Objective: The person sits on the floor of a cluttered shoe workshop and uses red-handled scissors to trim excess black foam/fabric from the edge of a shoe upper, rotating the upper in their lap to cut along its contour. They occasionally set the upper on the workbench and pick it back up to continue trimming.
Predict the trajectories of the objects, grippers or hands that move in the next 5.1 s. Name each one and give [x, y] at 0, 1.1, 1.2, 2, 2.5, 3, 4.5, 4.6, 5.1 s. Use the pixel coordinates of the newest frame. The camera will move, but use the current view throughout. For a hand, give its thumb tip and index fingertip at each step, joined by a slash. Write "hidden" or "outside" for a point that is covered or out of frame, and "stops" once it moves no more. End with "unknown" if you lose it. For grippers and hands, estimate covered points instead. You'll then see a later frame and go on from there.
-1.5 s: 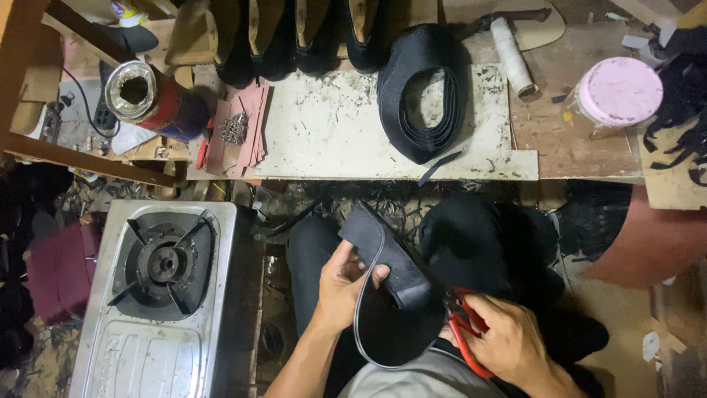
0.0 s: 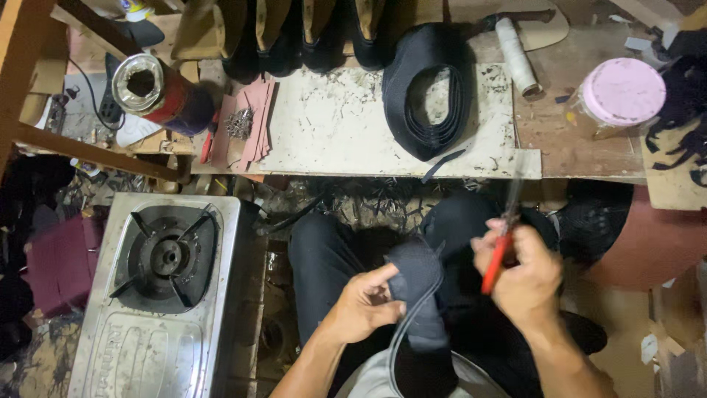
red-handled scissors: [505, 234] [453, 239] [436, 221] [530, 247] [547, 284] [539, 306] [496, 296] [501, 294] [525, 285]
black shoe upper: [420, 310] [455, 314] [442, 306] [415, 282] [429, 291] [427, 298] [515, 248] [518, 246] hidden
left hand: [408, 307]/[413, 263] [412, 294]/[422, 277] [404, 286]/[411, 271] [356, 248]/[365, 236] [338, 235]/[358, 226] [350, 230]/[366, 219] [320, 182]/[322, 188] [328, 184]/[329, 183] [410, 203]/[397, 165]
right hand: [476, 248]/[490, 227] [452, 295]/[452, 281] [450, 296]/[448, 288] [513, 286]/[498, 254] [508, 330]/[514, 296] [508, 342]/[509, 314] [477, 291]/[488, 279] [486, 287]/[497, 276] [500, 273]/[509, 263]

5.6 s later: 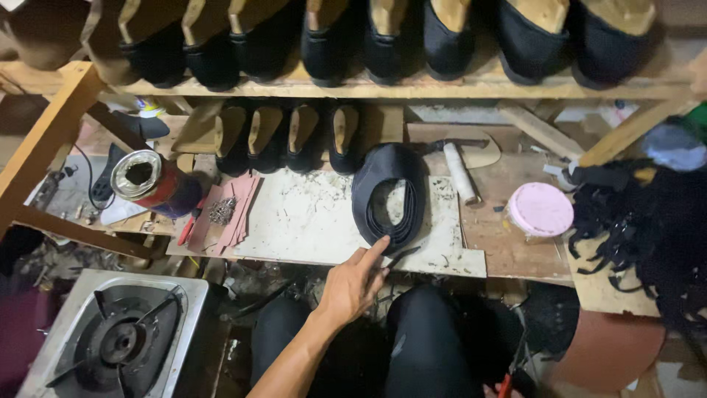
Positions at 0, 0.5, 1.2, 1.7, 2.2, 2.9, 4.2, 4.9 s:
red-handled scissors: [514, 370] [450, 321] [417, 350] [423, 377] [429, 379] [395, 385] [384, 381] [386, 379]
black shoe upper: [389, 193] [353, 365] [337, 370] [309, 340] [300, 325] [309, 346] [321, 360] [324, 355]
left hand: [382, 275]/[381, 241] [358, 322]/[365, 315] [353, 352]/[349, 304] [332, 349]/[338, 293] [331, 352]/[336, 293] [331, 330]/[326, 290] [347, 353]/[337, 305] [345, 353]/[341, 306]
right hand: [470, 362]/[486, 352] [426, 347]/[430, 331] [408, 383]/[413, 355] outside/[431, 364] outside/[437, 359] outside/[403, 381] outside/[392, 374] outside/[387, 388]

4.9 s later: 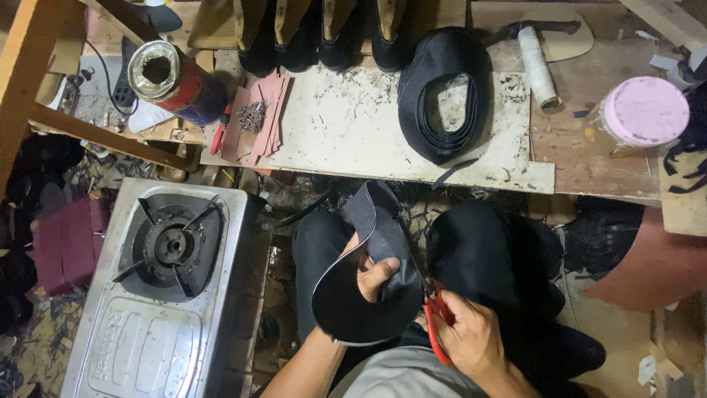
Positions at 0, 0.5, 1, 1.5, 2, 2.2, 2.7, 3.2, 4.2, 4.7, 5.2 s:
red-handled scissors: [431, 293] [431, 297] [457, 278] [457, 288] [451, 314] [446, 312] [438, 315] [437, 311] [438, 306] [440, 304] [453, 295]
black shoe upper: [370, 269] [372, 279] [411, 307] [414, 315] [388, 302] [383, 299] [384, 311] [385, 295] [382, 287] stops
left hand: [392, 267]/[387, 221] [396, 269]/[391, 228] [409, 279]/[409, 252] [408, 292]/[412, 254] [381, 264]/[373, 233] [379, 260]/[373, 233] [385, 275]/[378, 244] [390, 283]/[376, 235] [384, 276]/[379, 239] [385, 283]/[379, 242] [386, 289]/[375, 241]
right hand: [424, 311]/[431, 301] [427, 317]/[433, 308] [434, 309]/[446, 307] [441, 311]/[456, 300] [440, 348]/[456, 304] [441, 342]/[454, 304] [435, 331]/[449, 310] [430, 330]/[441, 307] [428, 331]/[444, 297] [433, 327]/[449, 299] [451, 325]/[464, 290]

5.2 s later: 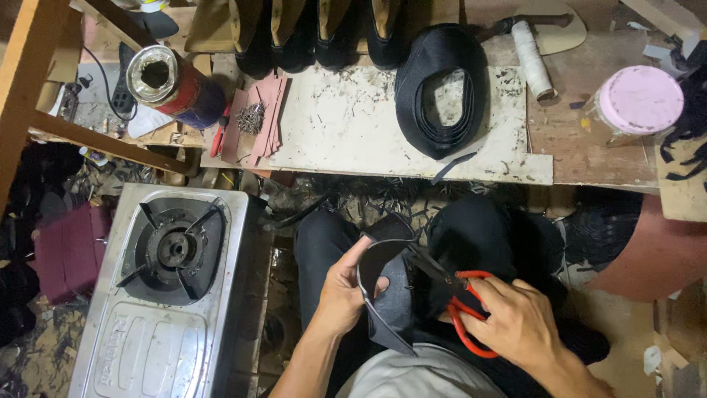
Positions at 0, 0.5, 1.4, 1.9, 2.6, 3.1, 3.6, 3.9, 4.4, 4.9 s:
red-handled scissors: [455, 287] [465, 289] [467, 296] [463, 300] [433, 310] [434, 306] [456, 301] [465, 258] [517, 249] [455, 270]
black shoe upper: [388, 283] [378, 289] [393, 292] [378, 293] [383, 282] [379, 294] [374, 289] [425, 313] [384, 308] [387, 305]
left hand: [388, 284]/[377, 237] [387, 286]/[382, 242] [391, 294]/[384, 242] [387, 278]/[379, 234] [385, 269]/[368, 226] [391, 273]/[379, 235] [386, 276]/[375, 236] [416, 309]/[423, 274] [396, 293]/[395, 251] [400, 281]/[398, 247]
right hand: [454, 317]/[466, 282] [464, 323]/[479, 280] [467, 327]/[480, 290] [455, 330]/[467, 303] [431, 331]/[442, 307] [432, 324]/[442, 306] [440, 320]/[445, 303] [453, 296]/[455, 267] [483, 280]/[489, 260] [445, 295]/[438, 290]

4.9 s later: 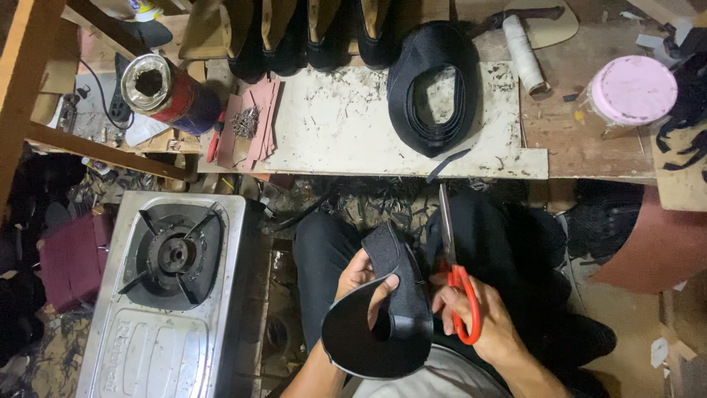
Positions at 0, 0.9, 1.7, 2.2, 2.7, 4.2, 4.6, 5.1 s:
red-handled scissors: [453, 268] [464, 261] [458, 272] [456, 272] [451, 274] [508, 255] [461, 280] [497, 272]
black shoe upper: [384, 304] [388, 323] [390, 323] [383, 324] [373, 334] [412, 258] [403, 276] [426, 277]
left hand: [396, 280]/[394, 246] [407, 277]/[412, 265] [400, 278]/[404, 261] [402, 279]/[408, 268] [410, 288]/[414, 277] [367, 262]/[361, 237] [382, 272]/[393, 266] [376, 260]/[387, 252]
right hand: [443, 293]/[437, 288] [451, 282]/[444, 278] [436, 307]/[443, 296] [440, 294]/[438, 297] [447, 296]/[423, 288] [478, 303]/[473, 265] [433, 323]/[445, 289] [465, 318]/[469, 287]

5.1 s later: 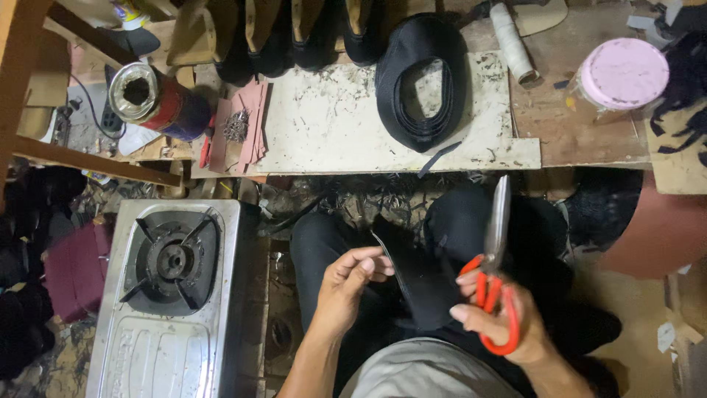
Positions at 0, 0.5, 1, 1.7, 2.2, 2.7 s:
red-handled scissors: [492, 268] [650, 279] [701, 323] [586, 244] [617, 262] [706, 304]
black shoe upper: [420, 276] [518, 263] [569, 303] [423, 281] [478, 278] [542, 289]
left hand: [368, 261]/[380, 252] [372, 265]/[380, 251] [404, 283]/[412, 268] [403, 290]/[407, 267] [412, 292]/[422, 277] [441, 288]/[449, 268]
right hand: [461, 315]/[464, 284] [571, 310]/[588, 287] [639, 343]/[644, 322] [585, 271]/[568, 296] [613, 290]/[584, 281] [670, 337]/[643, 312]

